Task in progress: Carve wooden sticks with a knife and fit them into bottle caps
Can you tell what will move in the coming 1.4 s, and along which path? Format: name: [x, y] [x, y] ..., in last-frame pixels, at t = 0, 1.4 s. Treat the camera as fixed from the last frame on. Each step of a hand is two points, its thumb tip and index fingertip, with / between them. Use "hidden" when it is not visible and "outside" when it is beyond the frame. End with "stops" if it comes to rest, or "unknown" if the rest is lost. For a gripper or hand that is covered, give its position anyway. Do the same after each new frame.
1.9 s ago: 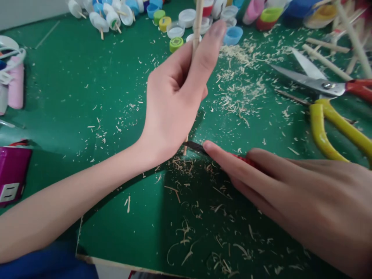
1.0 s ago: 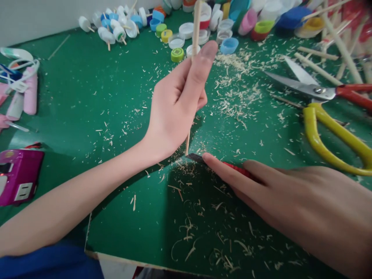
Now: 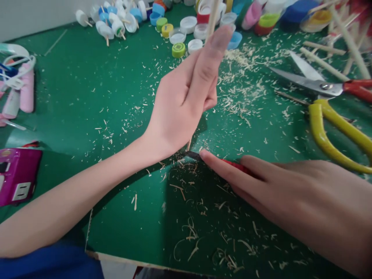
right hand: [275, 182]/[207, 152] [242, 178]/[207, 150]

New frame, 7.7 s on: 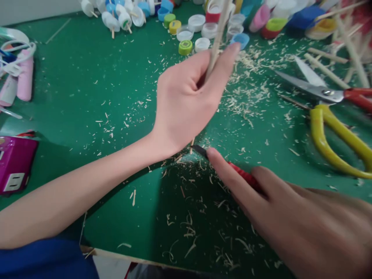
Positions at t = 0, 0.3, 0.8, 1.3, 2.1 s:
wooden stick: [211, 67] [240, 65] [188, 66] [205, 28] [210, 73]
red utility knife: [239, 172] [233, 168] [236, 165] [244, 157] [273, 137]
left hand: [240, 48]/[196, 98] [269, 54]/[211, 112] [236, 24]/[200, 102] unknown
right hand: [274, 197]/[214, 153] [259, 185]/[205, 151] [271, 184]/[210, 148] [263, 176]/[215, 139] [269, 140]/[250, 106]

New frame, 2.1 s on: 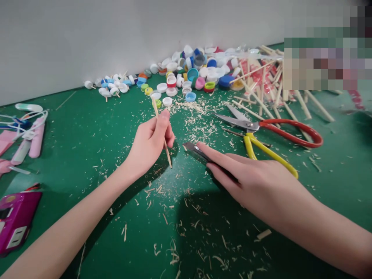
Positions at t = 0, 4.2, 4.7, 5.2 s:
wooden stick: [163, 134] [171, 116] stops
red utility knife: [215, 164] hidden [202, 166] [207, 164]
left hand: [175, 108]/[169, 138] [167, 121]/[184, 112] [171, 122]/[185, 121] [171, 125]/[185, 113]

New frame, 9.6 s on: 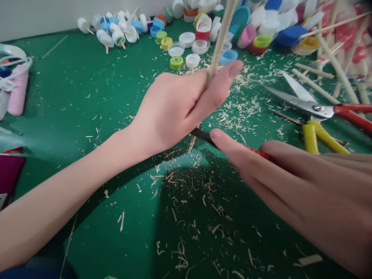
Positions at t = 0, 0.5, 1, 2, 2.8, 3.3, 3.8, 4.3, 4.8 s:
wooden stick: [212, 71] hidden [204, 48] [196, 44] [204, 68] hidden [189, 74] [193, 72] [194, 65]
red utility knife: hidden [241, 161] [240, 162] [238, 166] hidden hidden [292, 85] [290, 79] [262, 104]

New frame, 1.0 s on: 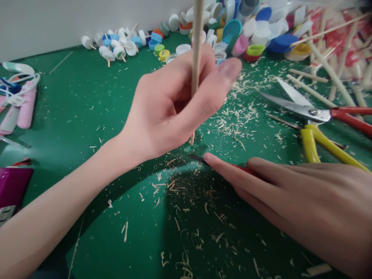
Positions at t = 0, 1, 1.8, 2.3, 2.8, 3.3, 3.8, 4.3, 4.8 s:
wooden stick: [195, 74] [189, 71] [196, 93] [193, 102] [182, 98] [187, 95] [187, 90] [193, 91] [196, 89]
red utility knife: [239, 170] [237, 173] hidden hidden [279, 102] [276, 97] [254, 117] [250, 122] [246, 124]

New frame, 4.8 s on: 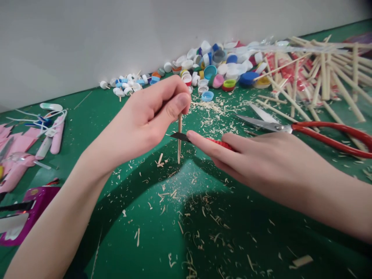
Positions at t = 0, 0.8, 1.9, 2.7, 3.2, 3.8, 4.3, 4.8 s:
wooden stick: [180, 130] [172, 128] [168, 131] [176, 132] [176, 133] [181, 136] [183, 137] [172, 133]
red utility knife: [220, 143] [221, 141] [216, 127] [219, 132] [219, 130] [224, 130] [222, 131] [205, 163]
left hand: [190, 96]/[185, 117] [178, 94]/[174, 113] [170, 92]/[168, 112] [183, 100]/[178, 118] [187, 98]/[179, 116] [201, 96]/[186, 117] [203, 95]/[190, 113] [181, 99]/[177, 116]
right hand: [232, 155]/[190, 139] [253, 141]/[192, 132] [250, 119]/[190, 118] [252, 125]/[184, 120] [249, 126]/[185, 123] [248, 137]/[193, 121] [222, 141]/[192, 119] [222, 165]/[181, 158]

